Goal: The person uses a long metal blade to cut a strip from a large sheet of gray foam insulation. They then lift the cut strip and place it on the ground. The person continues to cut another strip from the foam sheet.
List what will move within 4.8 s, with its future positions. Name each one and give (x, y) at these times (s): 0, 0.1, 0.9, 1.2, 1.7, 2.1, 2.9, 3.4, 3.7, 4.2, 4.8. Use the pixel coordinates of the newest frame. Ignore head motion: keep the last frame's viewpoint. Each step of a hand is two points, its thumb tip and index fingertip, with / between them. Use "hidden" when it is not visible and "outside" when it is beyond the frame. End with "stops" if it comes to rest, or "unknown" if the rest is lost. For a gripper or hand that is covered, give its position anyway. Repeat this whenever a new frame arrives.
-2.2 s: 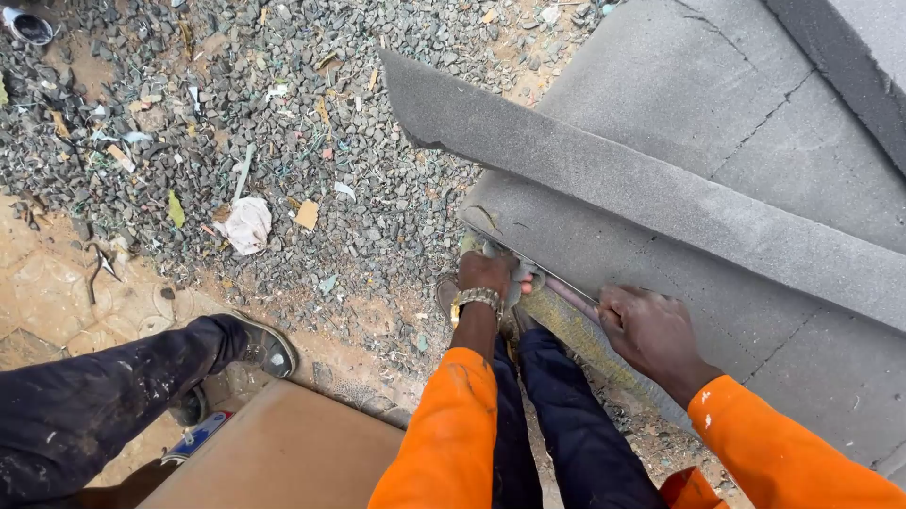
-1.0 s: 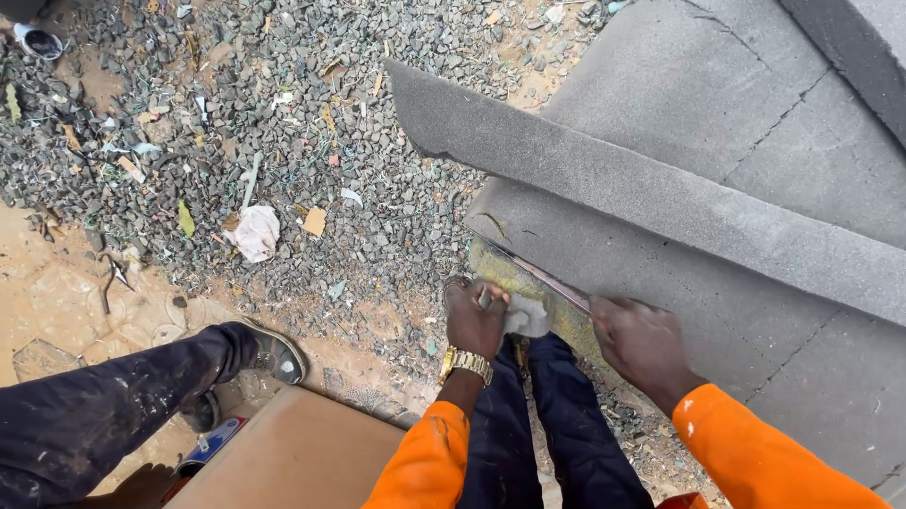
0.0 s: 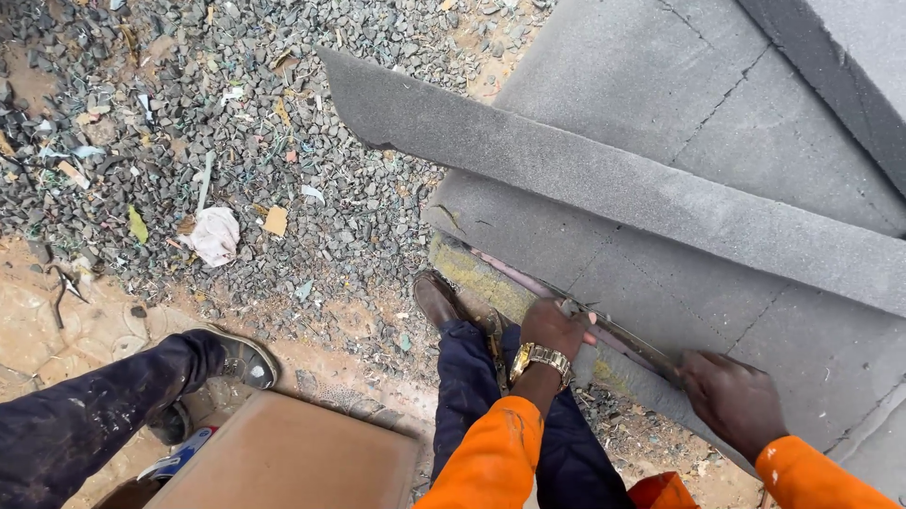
long thin metal blade: (630, 342) (617, 332) (598, 319) (670, 365) (662, 359) (654, 353) (706, 393) (674, 372) (735, 416) (751, 430) (600, 320)
gray foam strip with yellow glue marks: (573, 311) (571, 311) (578, 345) (573, 347) (570, 348) (571, 345) (616, 361) (613, 371) (615, 374) (592, 341) (567, 325)
left hand: (591, 312)/(573, 314) (596, 314)/(577, 332) (575, 314)/(562, 308) (572, 313)/(546, 305) (572, 315)/(549, 305) (574, 320)/(550, 308) (636, 329)/(607, 352) (617, 347)/(596, 325) (626, 346)/(621, 362) (575, 314)/(565, 309) (569, 300)/(572, 300)
right hand: (679, 369)/(681, 366) (666, 361)/(665, 354) (642, 355)/(642, 342) (743, 416)/(747, 416) (730, 415)/(732, 394) (714, 392)/(718, 400) (794, 456)/(785, 448) (742, 428)/(736, 414) (795, 470)/(807, 474) (822, 487)/(835, 499) (649, 354)/(645, 352)

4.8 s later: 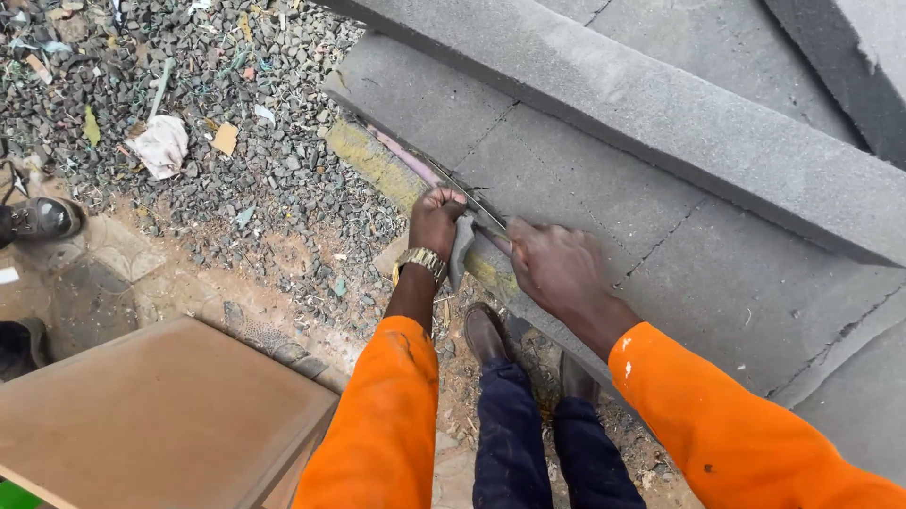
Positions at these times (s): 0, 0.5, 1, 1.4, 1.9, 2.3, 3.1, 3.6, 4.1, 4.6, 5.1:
long thin metal blade: (474, 205) (519, 244) (526, 250) (509, 236) (551, 273) (596, 320) (595, 312) (647, 372) (669, 390) (654, 384) (672, 397)
gray foam strip with yellow glue marks: (462, 238) (458, 240) (477, 262) (470, 258) (470, 254) (481, 257) (502, 287) (506, 304) (518, 289) (540, 270) (536, 302)
left hand: (466, 208)/(470, 209) (453, 196)/(459, 210) (496, 241)/(484, 241) (479, 236)/(483, 234) (474, 239)/(478, 234) (492, 220)/(488, 238) (504, 293)/(477, 300) (500, 321)/(481, 317) (522, 293)/(512, 305) (591, 354)/(608, 329) (590, 366)/(592, 341)
right hand: (525, 250)/(522, 250) (575, 297)/(578, 297) (588, 305)/(576, 294) (555, 280)/(559, 288) (597, 319)/(605, 330) (661, 371)/(669, 384) (630, 346)/(615, 326) (697, 420)/(702, 427) (746, 458)/(735, 451) (728, 452)/(721, 442) (730, 450)/(726, 440)

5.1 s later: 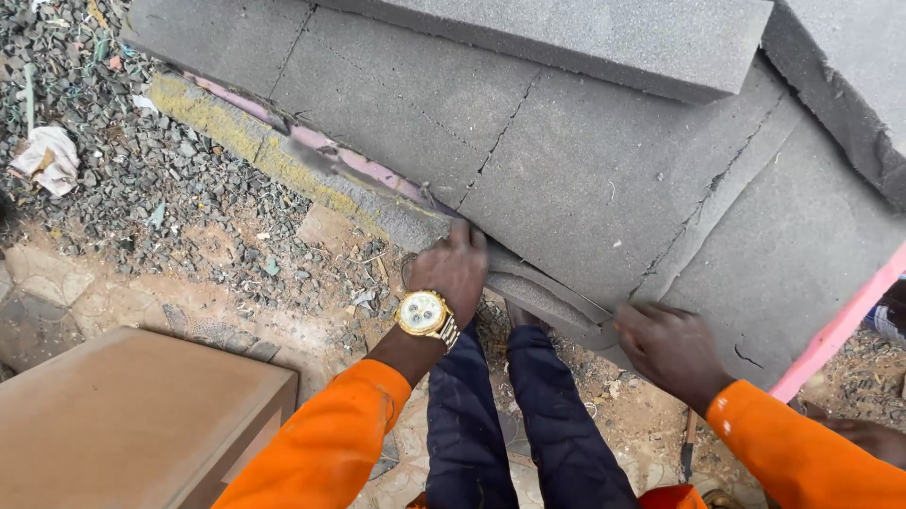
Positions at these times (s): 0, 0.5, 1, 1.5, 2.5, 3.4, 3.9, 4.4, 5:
long thin metal blade: (566, 288) (598, 307) (611, 314) (620, 323) (593, 301) (655, 368) (562, 321) (586, 321) (602, 329)
gray foam strip with yellow glue marks: (399, 219) (399, 185) (405, 248) (411, 232) (435, 293) (425, 322) (381, 261) (364, 226) (345, 227)
left hand: (469, 273)/(466, 247) (491, 267)/(494, 249) (552, 278)/(510, 271) (523, 282)/(524, 284) (513, 306)/(519, 304) (546, 288)/(543, 295) (479, 242)/(477, 246) (481, 231)/(480, 239) (470, 204)/(465, 190)
right hand: (623, 326)/(621, 319) (665, 354)/(664, 353) (680, 365)/(674, 357) (693, 371)/(700, 375) (663, 338)/(644, 332) (735, 416)/(746, 427) (619, 366)/(616, 370) (633, 364)/(625, 343) (660, 374)/(651, 364)

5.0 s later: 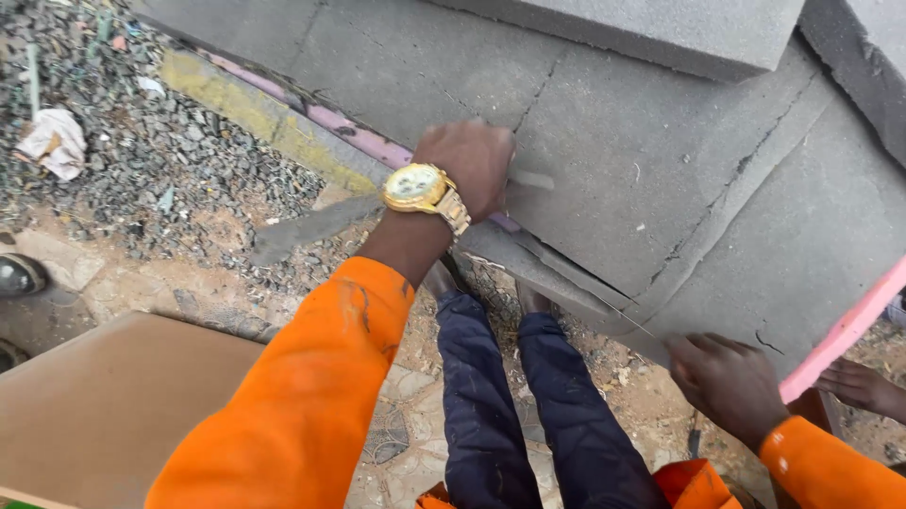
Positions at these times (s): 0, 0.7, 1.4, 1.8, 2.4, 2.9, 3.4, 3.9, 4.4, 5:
long thin metal blade: (620, 314) (600, 302) (579, 286) (621, 319) (635, 327) (650, 333) (652, 334) (679, 339) (677, 342) (679, 348)
gray foam strip with yellow glue marks: (365, 209) (400, 160) stops
thin gray foam strip: (566, 271) (589, 278) (577, 279) (586, 281) (582, 280) (593, 294) (546, 275) (540, 235) (523, 246) (519, 247)
small dark gray foam scrap: hidden hidden hidden hidden hidden hidden (459, 215) (376, 240) stops
left hand: (494, 185)/(488, 171) (545, 255)/(562, 245) (525, 252)/(547, 245) (551, 269)/(566, 255) (534, 286)/(544, 280) (563, 308)/(564, 309) (460, 262)/(486, 220) (612, 283)/(584, 255) (578, 288)/(567, 278) (595, 315)/(582, 279)
right hand: (680, 358)/(670, 349) (654, 348)/(652, 348) (623, 326)/(614, 320) (676, 362)/(673, 365) (684, 375)/(672, 354) (720, 390)/(713, 384) (726, 395)/(718, 393) (769, 408)/(781, 415) (756, 406)/(771, 418) (752, 412)/(768, 423)

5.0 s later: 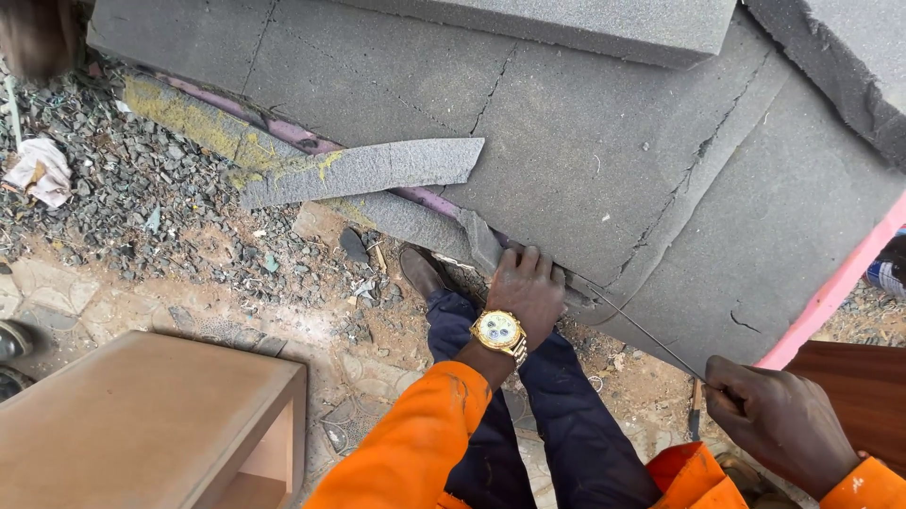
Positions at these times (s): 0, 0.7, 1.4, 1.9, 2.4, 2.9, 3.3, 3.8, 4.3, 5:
long thin metal blade: (648, 335) (659, 331) (628, 368) (612, 367) (629, 364) (621, 366) (642, 338) (646, 324) (636, 316) (630, 318)
thin gray foam strip: (487, 246) (488, 267) (486, 264) (478, 257) (479, 266) (484, 268) (483, 269) (482, 276) (487, 279) (489, 285)
left hand: (565, 308)/(551, 274) (594, 301)/(559, 283) (568, 283)/(559, 289) (551, 286)/(552, 309) (593, 292)/(560, 288) (577, 282)/(563, 289) (587, 292)/(564, 297) (570, 283)/(554, 289) (573, 284)/(560, 296) (571, 283)/(571, 287)
right hand: (720, 394)/(735, 404) (738, 392)/(757, 402) (627, 418)/(640, 448) (614, 414)/(622, 445) (635, 403)/(652, 428) (625, 397)/(638, 415) (694, 398)/(705, 414) (700, 380)/(691, 358) (693, 368)/(677, 357) (656, 351)/(679, 357)

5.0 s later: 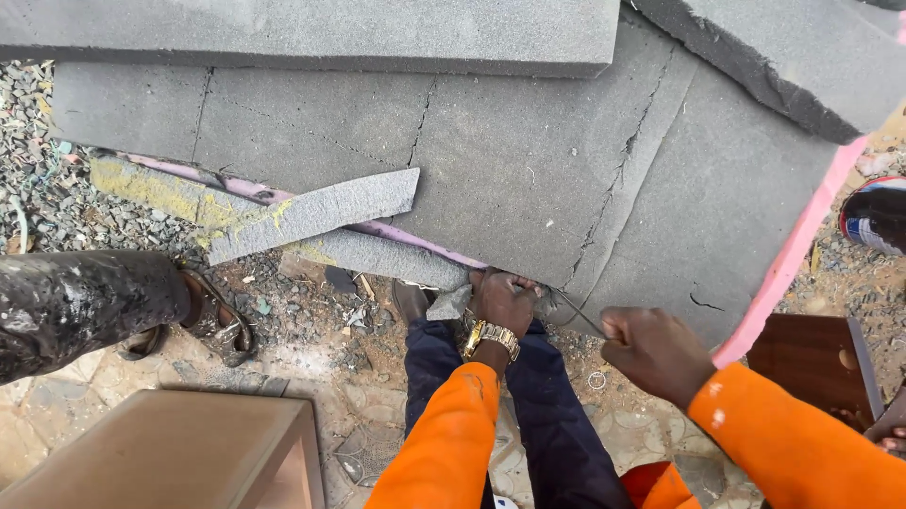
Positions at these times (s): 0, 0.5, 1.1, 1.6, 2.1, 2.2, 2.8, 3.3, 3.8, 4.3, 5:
long thin metal blade: (583, 317) (609, 355) (582, 372) (663, 232) (561, 263) (553, 260) (340, 284) (181, 224) (208, 231) (224, 235) (230, 228)
gray foam strip with yellow glue marks: (316, 212) (316, 212) (344, 258) (549, 258) outside outside hidden hidden hidden hidden hidden
thin gray foam strip: (457, 301) (481, 289) (406, 237) (590, 209) outside outside hidden hidden hidden hidden hidden
left hand: (536, 288)/(535, 293) (486, 273)/(492, 289) (322, 257)/(331, 242) (532, 299)/(526, 272) outside (201, 173)/(252, 163) (48, 189)/(64, 155) (112, 184)/(95, 175) (167, 218)/(169, 194) (170, 197)/(176, 182) (162, 186)/(181, 185)
right hand: (613, 346)/(631, 349) (641, 394)/(666, 410) (606, 406)/(616, 413) (659, 318)/(667, 274) (594, 325)/(596, 333) (588, 324)/(582, 324) (383, 314)/(382, 308) (237, 258)/(228, 247) (235, 243)/(238, 232) (248, 246)/(263, 241) (270, 248)/(276, 245)

